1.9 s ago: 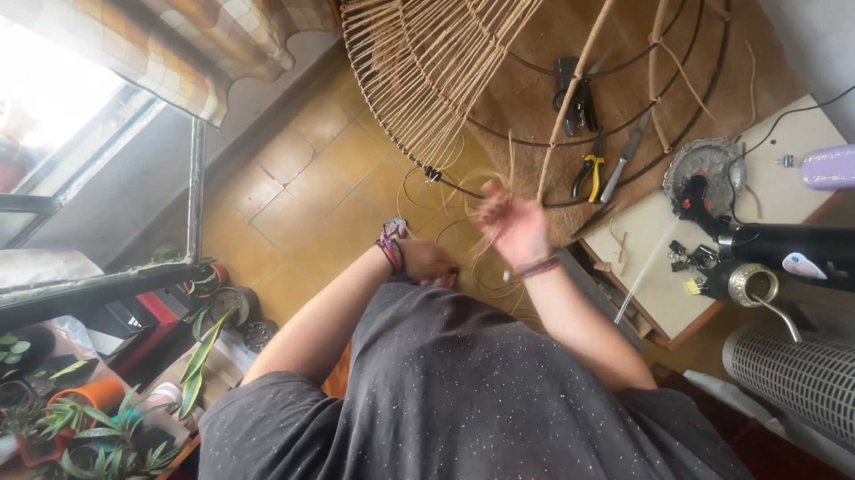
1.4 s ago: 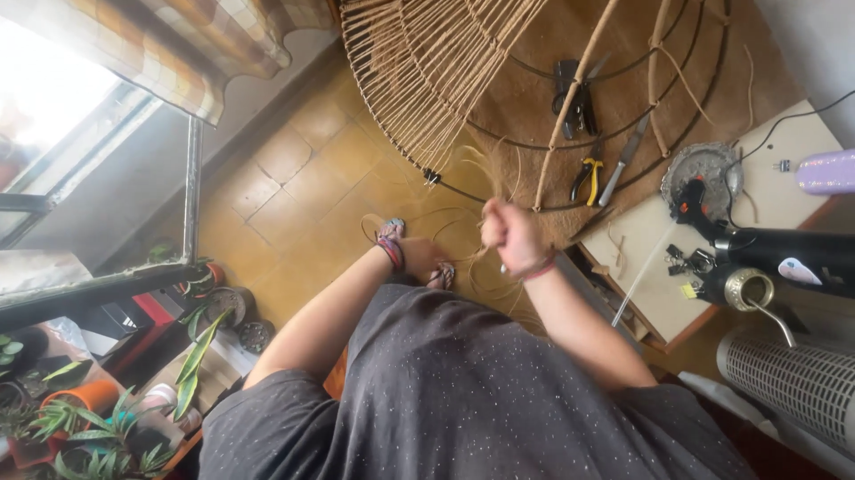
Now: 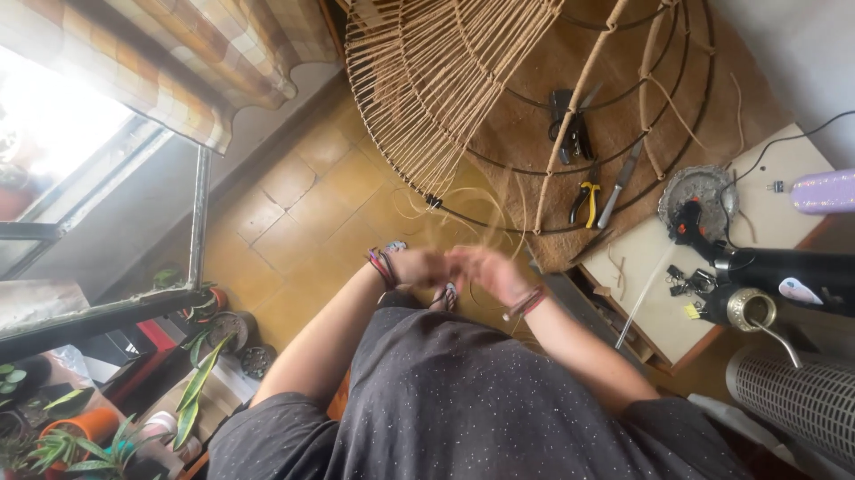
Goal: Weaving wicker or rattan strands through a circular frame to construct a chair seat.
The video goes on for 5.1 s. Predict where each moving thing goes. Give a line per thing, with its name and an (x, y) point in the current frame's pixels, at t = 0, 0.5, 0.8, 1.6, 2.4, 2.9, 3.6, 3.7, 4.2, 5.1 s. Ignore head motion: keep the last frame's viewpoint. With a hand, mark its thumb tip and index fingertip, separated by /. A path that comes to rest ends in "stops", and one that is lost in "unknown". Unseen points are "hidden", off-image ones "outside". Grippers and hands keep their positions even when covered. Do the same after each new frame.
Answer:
round wire frame with woven cord: (528, 83) (528, 83) (528, 83) (528, 83) (528, 83) (528, 83) outside outside (569, 4) outside
long tan weaving cord: (484, 233) (476, 268) (469, 263) (466, 269) (474, 269) (434, 234) (432, 218) stops
left hand: (445, 259)/(446, 272) (441, 280)/(444, 279) (437, 292)/(441, 290) (439, 289)/(437, 294) (414, 274)/(413, 260) (426, 256)/(425, 242) (481, 141)/(504, 143) (499, 137)/(521, 136) (539, 120)/(539, 103) (549, 114)/(524, 108)
right hand: (476, 258)/(457, 260) (499, 240)/(484, 231) (478, 257)/(468, 257) (495, 247)/(476, 237) (517, 222)/(511, 220) (505, 230)/(493, 213) (572, 200)/(587, 189) (578, 206)/(603, 191) (574, 180)/(611, 172) (563, 94)/(579, 93)

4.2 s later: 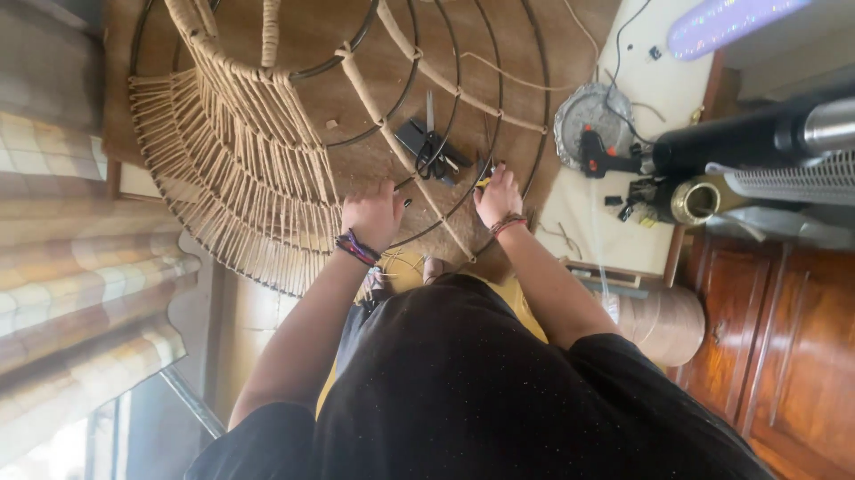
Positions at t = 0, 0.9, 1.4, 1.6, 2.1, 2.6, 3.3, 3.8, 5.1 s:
round wire frame with woven cord: (341, 120) (340, 98) (342, 103) (349, 112) (365, 172) stops
long tan weaving cord: (405, 264) (405, 264) (405, 264) (405, 264) (405, 264) (405, 264) (386, 243) (378, 243) (358, 247)
black binder clip: (373, 293) (373, 293) (373, 293) (373, 293) (373, 293) (348, 291) (315, 287) (327, 302) (431, 167)
left hand: (401, 203)/(389, 190) (404, 203)/(380, 208) (385, 217)/(363, 215) (378, 220)/(372, 205) (296, 222)/(297, 213) (258, 283)/(265, 274) (316, 296)/(315, 288) (327, 306)/(327, 302) (428, 173)/(440, 179)
right hand: (476, 191)/(502, 163) (400, 184)/(413, 175) (378, 199)/(397, 194) (377, 200)/(393, 193) (380, 254)/(376, 251) (306, 243)/(308, 243) (332, 228)/(338, 230) (324, 230)/(330, 229) (321, 229)/(331, 233)

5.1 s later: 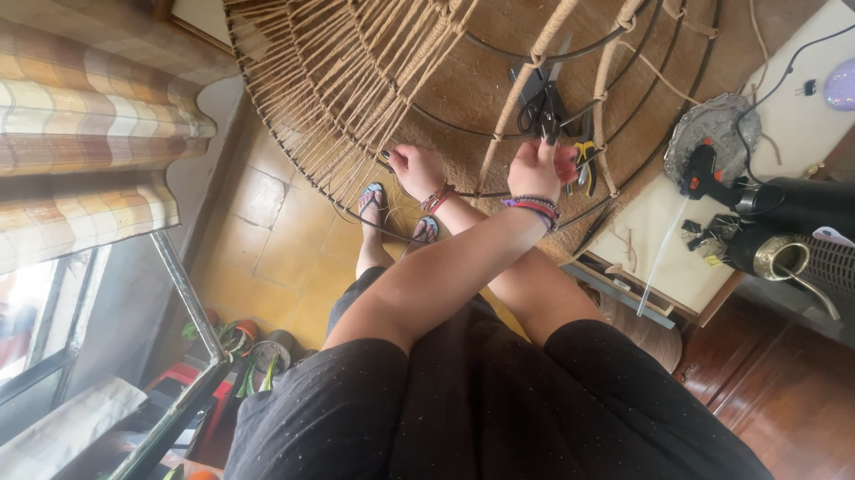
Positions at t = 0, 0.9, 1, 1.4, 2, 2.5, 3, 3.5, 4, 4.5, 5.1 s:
long tan weaving cord: (387, 180) (401, 178) (396, 183) (444, 192) (390, 238) (396, 230) (430, 243) (404, 245) (420, 242) (540, 203) (466, 191)
black binder clip: (549, 129) (566, 136) stops
left hand: (548, 135)/(554, 147) (357, 239)/(368, 246) (363, 241)/(374, 248) (377, 146)/(388, 161) (349, 226)/(355, 242) (336, 247)/(348, 243) (346, 248)/(338, 237) (349, 255)/(341, 245) (346, 259)/(330, 247) (314, 238)/(335, 212) (397, 208)/(398, 176)
right hand: (387, 152)/(394, 160) (385, 150)/(387, 148) (385, 150)/(388, 150) (360, 270)/(362, 278) (350, 276)/(346, 289) (391, 249)/(378, 244) (422, 269)/(411, 251) (408, 270)/(396, 258) (427, 271)/(431, 244) (476, 310)/(472, 298) (467, 140)/(457, 133)

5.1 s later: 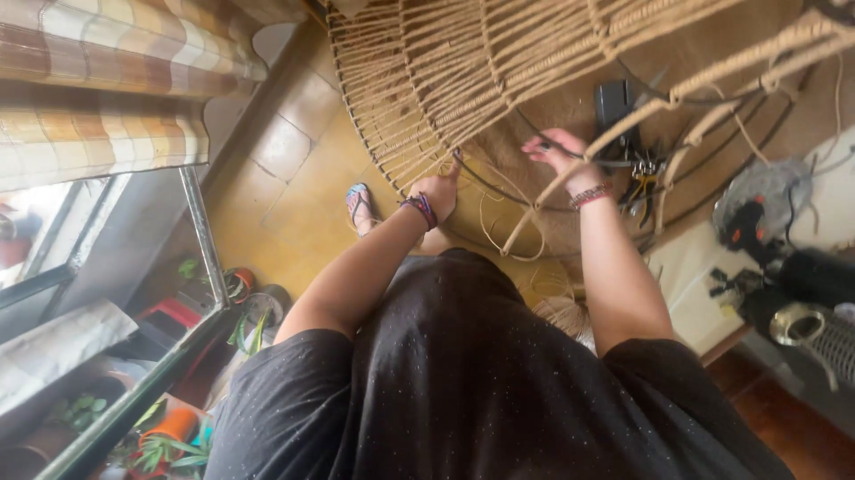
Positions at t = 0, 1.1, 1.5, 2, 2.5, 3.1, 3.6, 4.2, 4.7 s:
long tan weaving cord: (501, 187) (518, 204) (544, 164) (498, 238) (494, 206) (485, 198) (509, 175) (584, 163) (497, 146)
left hand: (451, 193)/(457, 162) (551, 97)/(543, 112) (516, 151)/(512, 154) (432, 200)/(429, 200) (450, 212)/(442, 199) (444, 209)/(438, 192) (458, 209)/(451, 202) (417, 172)/(459, 157) (452, 191)/(471, 154)
right hand: (543, 144)/(535, 134) (551, 98)/(545, 107) (582, 158)/(577, 143) (624, 229)/(603, 201) (474, 248)/(468, 225) (498, 237)/(480, 217) (491, 221)/(484, 208) (594, 255)/(621, 225) (530, 123)/(521, 134)

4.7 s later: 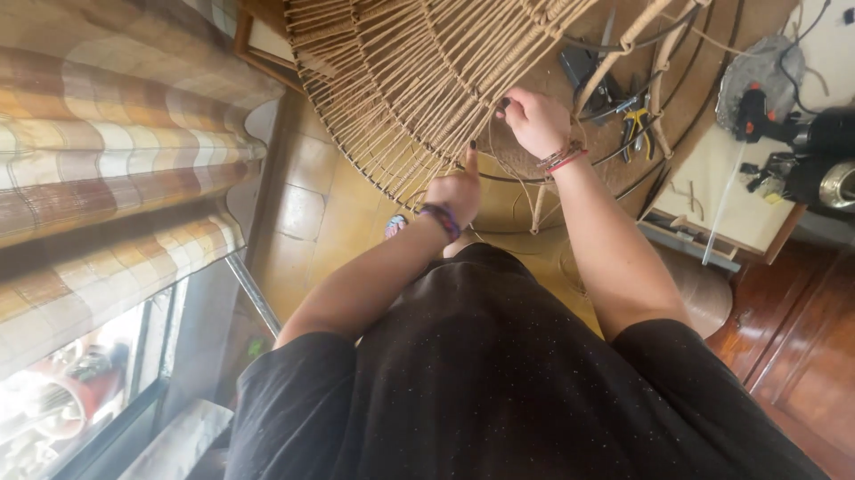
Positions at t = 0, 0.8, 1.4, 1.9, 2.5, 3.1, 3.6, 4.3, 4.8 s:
long tan weaving cord: (494, 133) (545, 79) (589, 24) (671, 68) (517, 186) (619, 86) (595, 158) (623, 85) (582, 136)
left hand: (469, 187)/(474, 149) (530, 118)/(540, 111) (590, 9)/(581, 28) (505, 188)/(486, 207) (462, 154)/(469, 175) (488, 130)/(499, 154) (495, 126)/(506, 144) (540, 133)/(538, 142) (511, 105)/(526, 109)
right hand: (515, 102)/(511, 115) (547, 52)/(548, 49) (592, 39)/(567, 40) (604, 33)/(583, 36) (604, 30)/(598, 32) (578, 148)/(601, 113) (527, 140)/(517, 131) (534, 93)/(527, 100) (615, 207)/(605, 191)

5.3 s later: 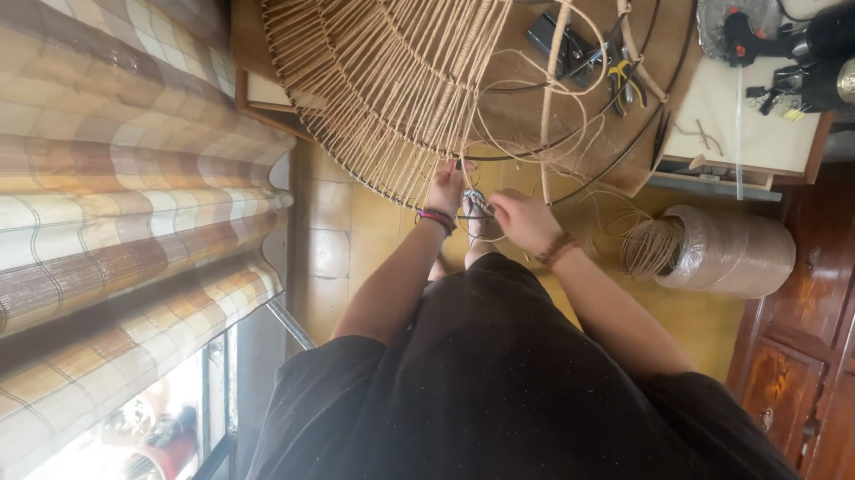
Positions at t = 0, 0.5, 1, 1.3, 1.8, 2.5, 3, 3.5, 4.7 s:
long tan weaving cord: (521, 140) (524, 92) (523, 125) (549, 91) (540, 121) (536, 95) (520, 110) (532, 216) (496, 189)
left hand: (461, 166)/(474, 167) (468, 173)/(464, 191) (469, 172)/(474, 187) (461, 164)/(462, 164) (455, 163)/(465, 163) (467, 151)/(479, 160) (453, 163)/(471, 161) (463, 167)/(475, 165) (448, 224)/(452, 216)
right hand: (496, 211)/(491, 208) (485, 135)/(493, 127) (586, 12)/(578, 42) (598, 126)/(594, 147) (559, 146)/(555, 144) (464, 153)/(469, 161) (500, 145)/(502, 146) (576, 225)/(564, 239) (453, 227)/(459, 223)

